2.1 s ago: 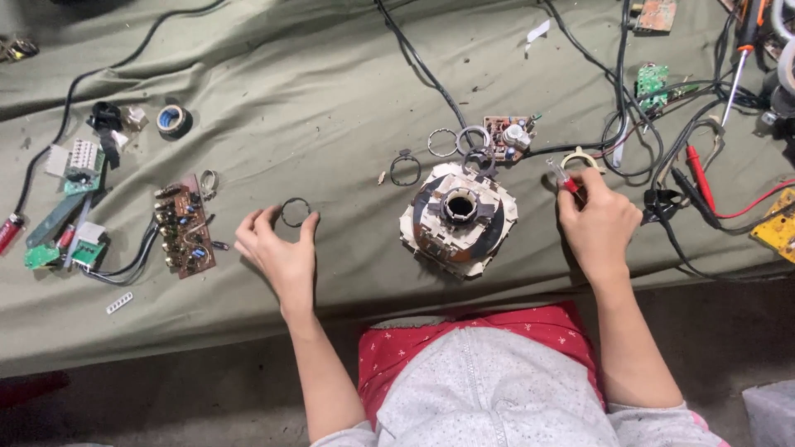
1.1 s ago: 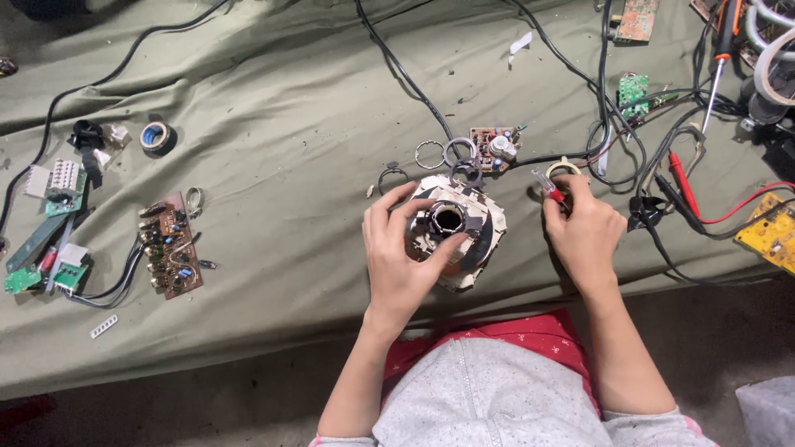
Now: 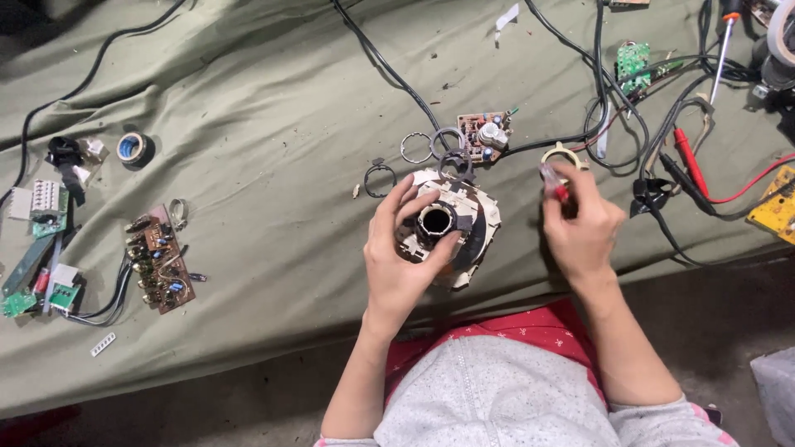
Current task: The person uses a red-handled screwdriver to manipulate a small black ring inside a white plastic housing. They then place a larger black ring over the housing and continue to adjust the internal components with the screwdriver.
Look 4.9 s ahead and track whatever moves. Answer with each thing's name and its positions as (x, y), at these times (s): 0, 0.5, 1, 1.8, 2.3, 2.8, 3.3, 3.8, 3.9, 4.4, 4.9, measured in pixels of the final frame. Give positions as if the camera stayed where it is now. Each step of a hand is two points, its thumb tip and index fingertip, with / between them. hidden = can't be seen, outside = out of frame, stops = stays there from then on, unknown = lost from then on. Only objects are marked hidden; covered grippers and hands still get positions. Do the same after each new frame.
red and clear handled screwdriver: (556, 189) (483, 190) (484, 189) (488, 214) (488, 151) (485, 164) (523, 164) (520, 180) (489, 199) (483, 203) (475, 216)
wide dark tabbed ring: (456, 166) (456, 166) (456, 166) (456, 166) (452, 168) (458, 172) (480, 167) (476, 195) (441, 219) stops
left hand: (460, 235)/(406, 176) (467, 242)/(412, 181) (460, 239)/(423, 203) (450, 240)/(422, 192) (461, 245)/(425, 195) (460, 244)/(427, 197) (459, 244)/(425, 195) (376, 206)/(393, 175) (394, 214)/(404, 179) (453, 242)/(427, 190) (444, 242)/(427, 189)
right hand: (552, 190)/(550, 171) (454, 211)/(453, 200) (457, 211)/(457, 202) (465, 208)/(461, 214) (471, 166)/(481, 164) (468, 182)/(472, 179) (497, 180)/(501, 183) (498, 202)/(501, 203) (469, 224)/(473, 221) (462, 229)/(467, 229) (458, 239)/(467, 243)

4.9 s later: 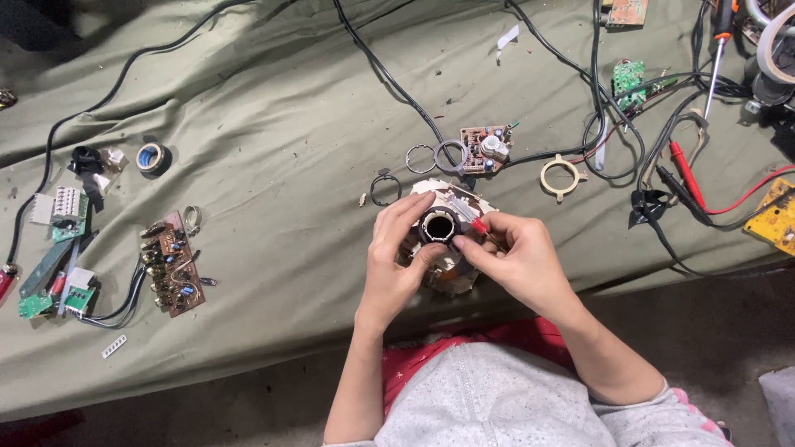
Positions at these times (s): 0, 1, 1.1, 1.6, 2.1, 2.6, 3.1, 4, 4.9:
red and clear handled screwdriver: (476, 222) (506, 241) (519, 278) (465, 314) (465, 309) (467, 293) (481, 293) (617, 230) (496, 201)
left hand: (446, 246)/(430, 195) (428, 251)/(427, 216) (437, 260)/(429, 231) (432, 238)/(419, 203) (430, 236)/(416, 199) (450, 247)/(434, 204) (453, 247)/(435, 202) (462, 237)/(436, 201) (420, 221)/(434, 197)
right hand: (460, 244)/(468, 248) (467, 239)/(480, 235) (473, 260)/(484, 248) (458, 261)/(446, 251) (457, 265)/(449, 254) (450, 257)/(452, 238) (450, 271)/(448, 233) (592, 247)/(582, 251) (500, 178)/(490, 230)

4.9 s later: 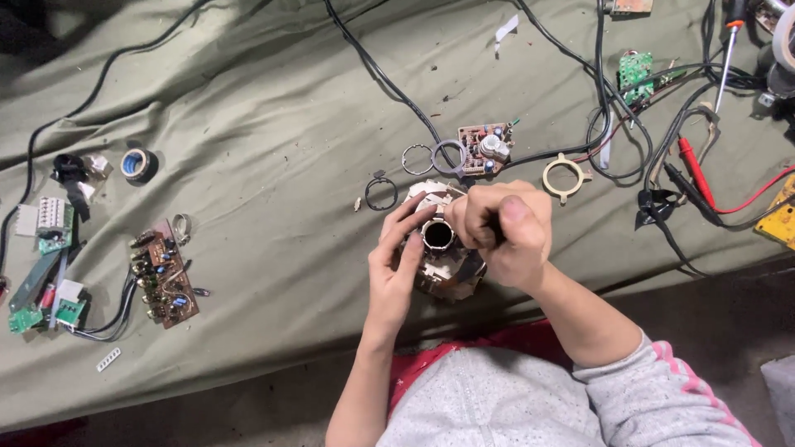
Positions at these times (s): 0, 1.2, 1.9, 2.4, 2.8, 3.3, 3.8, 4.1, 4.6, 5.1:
red and clear handled screwdriver: (499, 219) (574, 231) (487, 224) (488, 226) (484, 227) (486, 232) (502, 260) (501, 258) (510, 233) (504, 234)
thin black ring with tab: (380, 194) (380, 194) (380, 194) (380, 194) (380, 194) (380, 194) (380, 194) (380, 194) (365, 210) (412, 224)
left hand: (419, 234)/(432, 207) (417, 230)/(433, 208) (424, 235)/(437, 211) (428, 219)/(424, 215) (423, 222)/(422, 222) (424, 222)/(414, 214) (440, 252)/(433, 209) (361, 209)/(366, 183) (364, 211)/(364, 208) (406, 228)/(406, 213)
right hand: (504, 196)/(493, 247) (594, 211)/(547, 250) (461, 228)/(463, 225) (461, 225)/(459, 220) (457, 223)/(460, 217) (457, 222)/(448, 213) (463, 258)/(454, 234) (467, 240)/(469, 210) (490, 214)/(472, 208) (485, 212)/(469, 205)

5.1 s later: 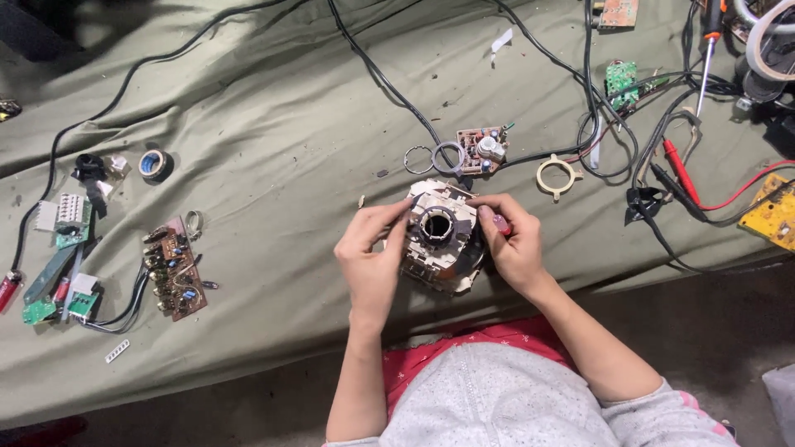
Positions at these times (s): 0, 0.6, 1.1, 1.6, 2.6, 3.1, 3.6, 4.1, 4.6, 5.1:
red and clear handled screwdriver: (501, 223) (499, 224) (498, 225) (498, 225) (493, 225) (493, 226) (491, 267) stops
white plastic coil housing: (440, 236) (440, 234) (441, 235) (442, 234) (440, 235) (440, 235) (448, 235) (449, 233) (456, 219) (464, 205)
thin black ring with tab: (414, 212) (421, 219) (435, 222) stops
left hand: (409, 215)/(409, 199) (401, 209)/(402, 196) (423, 212)/(421, 200) (459, 260)/(424, 188) (456, 242)/(435, 199) (460, 241)/(435, 205) (452, 244)/(432, 202) (459, 246)/(439, 193) (457, 238)/(428, 201) (460, 231)/(432, 204)
right hand: (483, 203)/(468, 196) (484, 208)/(470, 201) (483, 204)/(467, 198) (483, 206)/(469, 199) (479, 211)/(467, 203) (480, 211)/(466, 203) (489, 258)/(458, 216) (486, 263)/(458, 213) (482, 247)/(458, 212) (476, 242)/(461, 213)

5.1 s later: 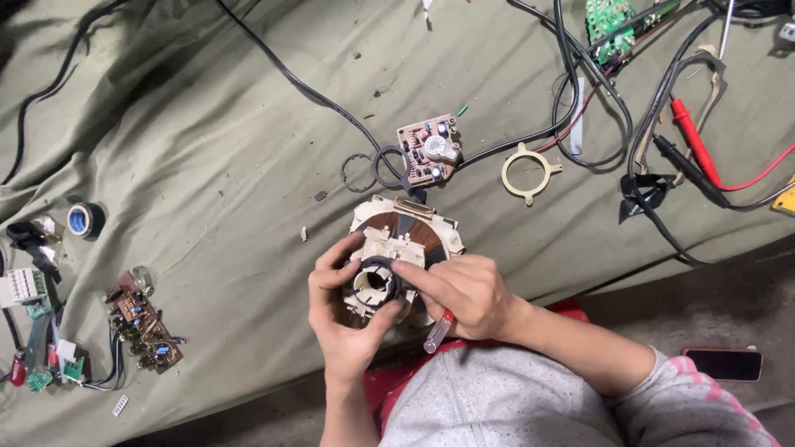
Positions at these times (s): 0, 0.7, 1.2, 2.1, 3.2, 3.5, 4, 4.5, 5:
white plastic coil housing: (400, 258) (395, 260) (385, 268) (373, 292) (381, 281) stops
thin black ring with tab: (376, 278) (376, 280) (377, 280) (363, 293) (378, 280) stops
left hand: (396, 301)/(357, 270) (357, 308)/(359, 269) (339, 301)/(351, 275) (364, 332)/(319, 269) (372, 321)/(341, 269) (368, 316)/(336, 274) (365, 316)/(335, 278) (369, 317)/(341, 276) (373, 315)/(345, 274)

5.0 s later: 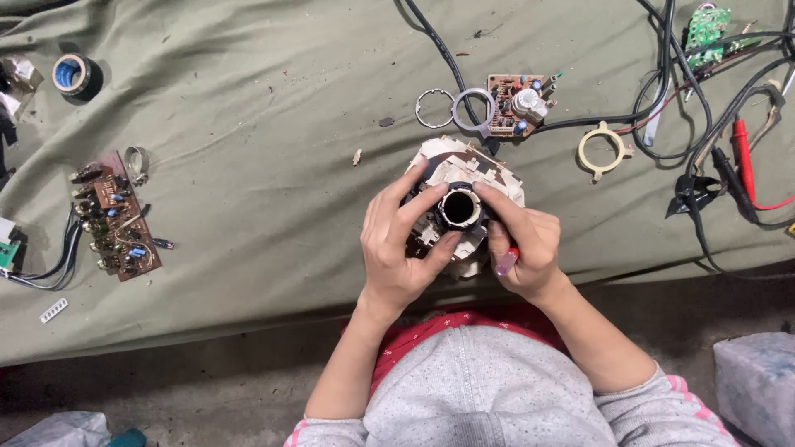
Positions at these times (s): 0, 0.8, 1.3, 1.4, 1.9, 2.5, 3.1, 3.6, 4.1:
red and clear handled screwdriver: (508, 261) (508, 262) (534, 265) (557, 244) (474, 119) (443, 119) (440, 115) (479, 93) (556, 176)
wide grey ring: (473, 109) (473, 109) (473, 109) (473, 109) (465, 102) (429, 110) (437, 104) (442, 111) (503, 171)
thin notched spacer ring: (435, 108) (435, 108) (435, 108) (435, 108) (435, 108) (435, 108) (439, 112) (442, 117) (499, 183)
left hand: (461, 235)/(444, 186) (464, 234)/(449, 183) (459, 240)/(442, 188) (455, 238)/(442, 183) (443, 239)/(437, 181) (443, 239)/(437, 181) (416, 235)/(407, 171) (417, 234)/(414, 176) (426, 235)/(411, 184)
right hand: (495, 226)/(478, 189) (494, 222)/(476, 185) (519, 227)/(496, 185) (544, 199)/(525, 155) (483, 125)/(483, 116) (440, 132)/(442, 119) (439, 133)/(444, 112) (459, 112)/(463, 105) (521, 173)/(546, 189)

